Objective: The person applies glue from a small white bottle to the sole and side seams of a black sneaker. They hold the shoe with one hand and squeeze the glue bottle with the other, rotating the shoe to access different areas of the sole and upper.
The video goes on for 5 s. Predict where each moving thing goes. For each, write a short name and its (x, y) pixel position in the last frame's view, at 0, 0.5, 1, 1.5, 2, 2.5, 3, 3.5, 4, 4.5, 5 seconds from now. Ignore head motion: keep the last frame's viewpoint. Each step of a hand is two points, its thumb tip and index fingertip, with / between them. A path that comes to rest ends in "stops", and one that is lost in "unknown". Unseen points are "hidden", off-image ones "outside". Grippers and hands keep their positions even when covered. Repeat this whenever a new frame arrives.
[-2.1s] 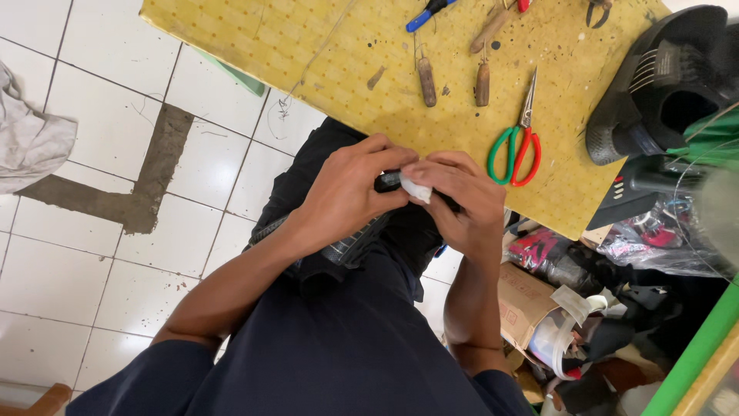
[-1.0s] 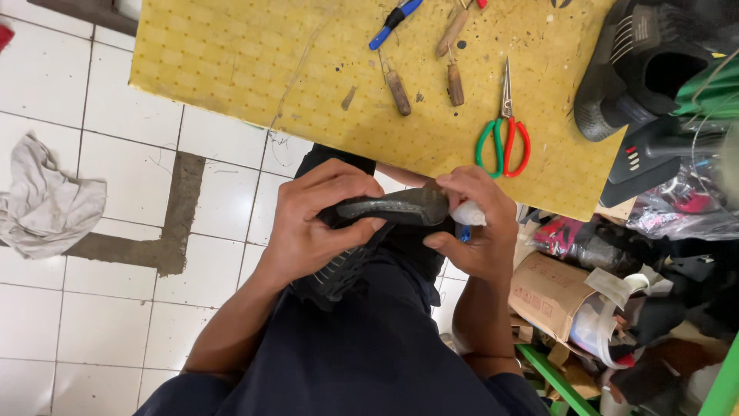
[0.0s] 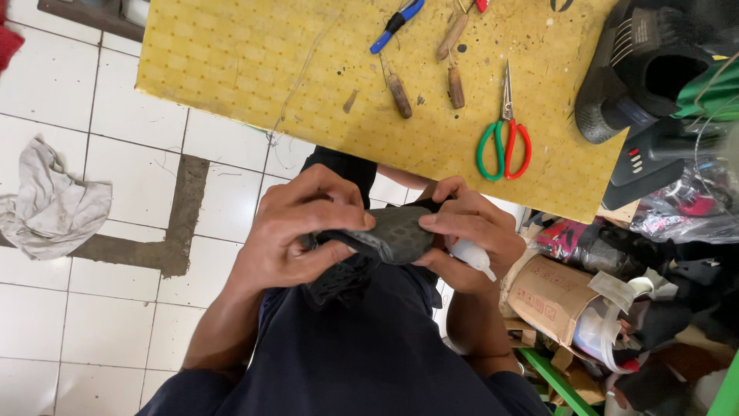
black sneaker with white stripes: (367, 248) (358, 242) (370, 229) (435, 204) (415, 148) (463, 146) (495, 160) (536, 170) (540, 166) (524, 107) (517, 91)
small white glue bottle: (471, 255) (460, 231) (485, 209) (554, 135) (515, 267) (615, 252) (635, 254) (628, 241) (657, 247) (632, 224) (601, 199)
left hand: (365, 244)/(371, 233) (347, 193)/(345, 167) (328, 184)/(371, 130) (385, 272)/(412, 194) (400, 236)/(352, 137) (412, 205)/(381, 126) (439, 204)/(421, 143) (497, 212)/(476, 168) (492, 231)/(463, 158) (493, 254)/(436, 96) (488, 222)/(434, 92)
right hand: (411, 262)/(423, 227) (394, 204)/(415, 183) (421, 170)/(445, 154) (514, 114)/(531, 87) (464, 263)/(509, 227) (550, 270)/(584, 240) (570, 269)/(598, 247) (581, 257)/(612, 225) (587, 250)/(618, 208) (593, 233)/(616, 199) (579, 196)/(569, 171)

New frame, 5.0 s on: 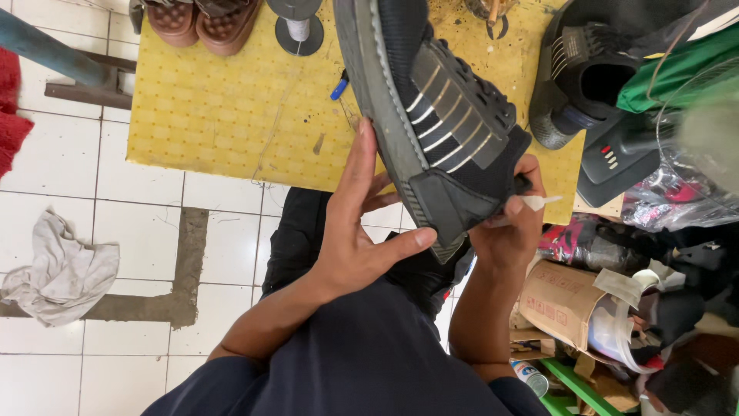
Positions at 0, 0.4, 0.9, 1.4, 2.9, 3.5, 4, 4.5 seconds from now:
black sneaker with white stripes: (439, 121) (431, 128) (456, 140) (459, 148) (395, 135) (586, 72) (643, 64) (602, 57)
black sneaker with white stripes: (581, 72) (581, 72) (581, 72) (581, 72) (581, 72) (612, 140) (659, 216) (581, 191)
small white glue bottle: (533, 203) (543, 227) (542, 255) (549, 268) (584, 152) (633, 212) (663, 350) (640, 346)
left hand: (432, 237)/(366, 133) (398, 207)/(364, 127) (419, 240)/(398, 139) (423, 258)/(396, 141) (339, 204)/(303, 160) (524, 140)/(501, 73) (587, 122)/(591, 55) (544, 113)/(540, 68)
right hand: (511, 204)/(507, 182) (514, 219)/(521, 197) (507, 236)/(529, 222) (513, 245)/(535, 231) (569, 134)/(614, 110) (603, 191)/(625, 195) (621, 304)/(649, 321) (582, 306)/(617, 315)

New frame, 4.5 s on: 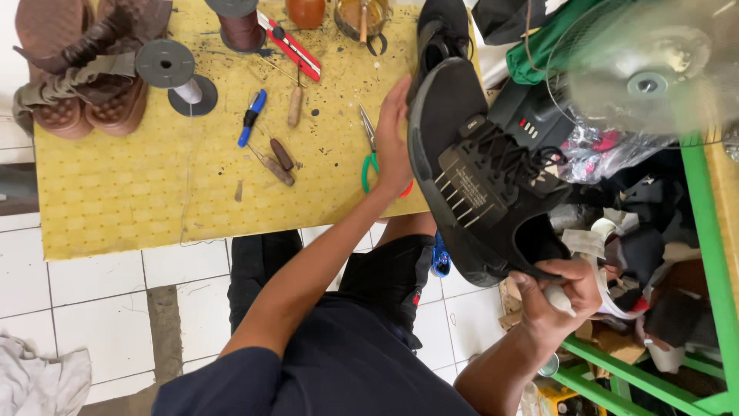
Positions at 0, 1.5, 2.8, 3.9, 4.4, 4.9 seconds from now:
black sneaker with white stripes: (479, 173) (303, 289) (235, 296) (229, 301) (237, 308) (230, 308)
small white glue bottle: (559, 299) (380, 256) (388, 158) stops
awl with short dark wooden handle: (281, 154) (281, 154) (281, 163) (330, 260) (325, 272) (313, 273)
left hand: (422, 116)/(407, 79) (305, 273)/(337, 207) (193, 260)/(226, 211) (294, 303)/(302, 234) (300, 305)/(307, 237) (296, 301)/(307, 239)
right hand: (513, 276)/(545, 276) (350, 283)/(370, 194) (274, 177)/(276, 159) (341, 278)/(329, 264) (339, 279)/(325, 274) (336, 281)/(322, 279)

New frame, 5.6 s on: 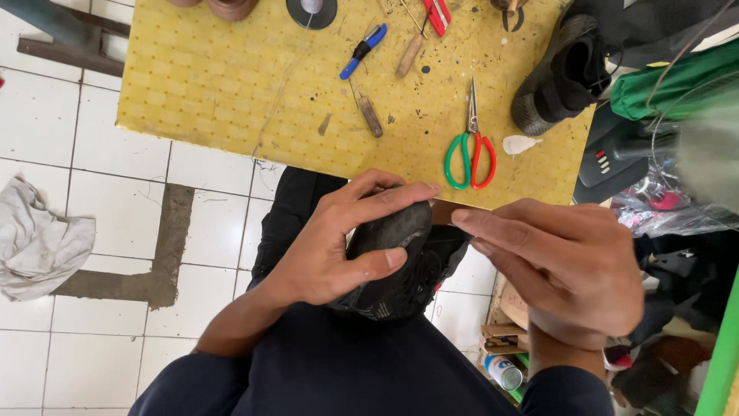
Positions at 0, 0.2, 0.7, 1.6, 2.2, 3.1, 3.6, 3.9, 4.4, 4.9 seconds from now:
black sneaker with white stripes: (395, 260) (390, 258) (394, 262) (384, 241) (385, 188) (415, 133) (399, 132) (385, 141) (395, 151) (390, 172)
awl with short dark wooden handle: (460, 225) (426, 235) (425, 243) (498, 210) (516, 213) (535, 216) (511, 223) (499, 239) (477, 267) (497, 274)
left hand: (409, 258)/(434, 197) (408, 263)/(436, 200) (411, 266)/(439, 203) (389, 190)/(410, 137) (288, 92)/(313, 60) (385, 160)/(405, 138) (309, 127)/(361, 110) (335, 123)/(388, 116) (387, 151)/(430, 166) (417, 204)/(435, 244)
right hand: (479, 250)/(455, 229) (443, 253)/(432, 242) (441, 251)/(431, 243) (511, 218)/(494, 192) (519, 237)/(519, 205) (515, 224)/(521, 214) (498, 230)/(507, 188) (454, 252)/(466, 211) (427, 267)/(446, 236) (446, 265)/(453, 248)

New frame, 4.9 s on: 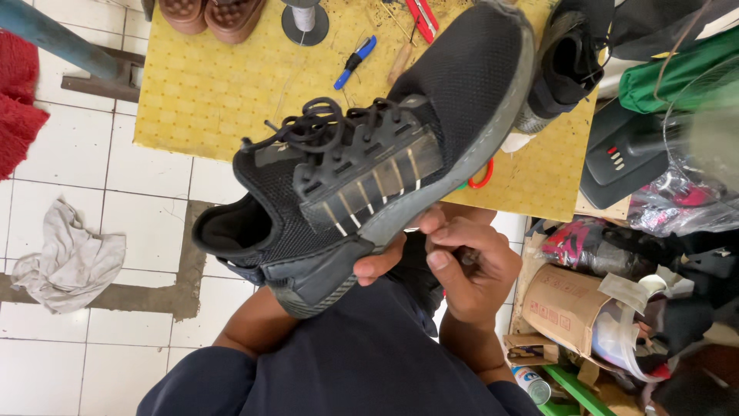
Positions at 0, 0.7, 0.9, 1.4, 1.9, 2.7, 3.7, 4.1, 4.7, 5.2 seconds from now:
black sneaker with white stripes: (369, 168) (351, 215) (342, 169) (364, 183) (375, 171) (400, 174) (428, 228) (405, 249) (403, 256) (417, 249)
small white glue bottle: (516, 142) (516, 142) (516, 142) (516, 142) (516, 142) (513, 144) (496, 203) (465, 220) (459, 235) (504, 227)
awl with short dark wooden handle: (468, 257) (471, 135) (472, 111) (474, 65) (473, 74) stops
left hand: (399, 198)/(414, 233) (362, 206)/(390, 227) (303, 183)/(339, 181) (326, 201)/(344, 168) (346, 191)/(330, 139) (370, 189)/(347, 138) (386, 296)/(401, 203) (387, 238)/(429, 173) (396, 229)/(440, 191) (374, 245)/(426, 186)
right hand: (430, 255)/(436, 239) (485, 218)/(496, 166) (470, 112)/(470, 92) (472, 66)/(472, 61) (531, 172)/(584, 189) (507, 155)/(533, 141) (456, 225)/(484, 141) (415, 244)/(448, 177) (408, 247)/(445, 191) (453, 232)/(490, 199)

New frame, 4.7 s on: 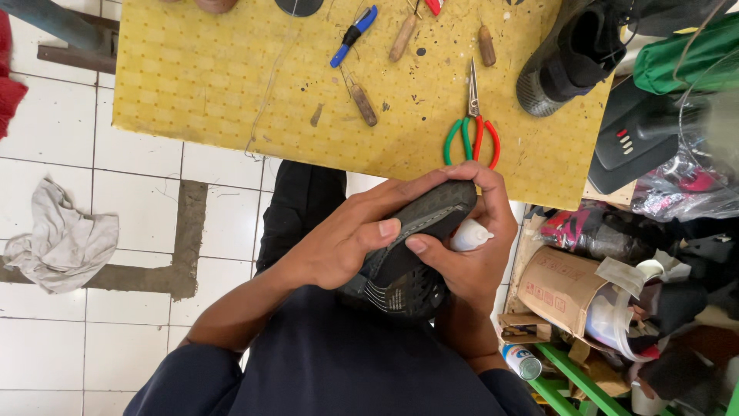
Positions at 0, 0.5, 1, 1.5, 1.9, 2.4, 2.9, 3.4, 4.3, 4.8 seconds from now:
black sneaker with white stripes: (406, 254) (423, 248) (446, 232) (460, 233) (475, 232) (470, 226) (429, 215) (333, 288) (331, 244) (332, 258)
small white glue bottle: (470, 236) (524, 231) (589, 195) (598, 188) (605, 183) (612, 176) (564, 167) (419, 259) (429, 240) (412, 226)
left hand: (401, 229)/(449, 183) (376, 248)/(432, 176) (343, 253)/(391, 225) (354, 269)/(403, 228) (344, 306)/(406, 232) (348, 272)/(403, 227) (299, 247)/(363, 208) (326, 263)/(338, 247) (339, 201)/(360, 198) (348, 238)/(377, 226)
right hand: (412, 244)/(453, 182) (463, 231)/(504, 193) (576, 192)/(566, 169) (590, 187)/(575, 167) (614, 185)/(585, 157) (609, 173)/(578, 153) (554, 167)/(531, 148) (392, 287)/(385, 253) (390, 244)/(389, 218) (377, 232)/(375, 238)

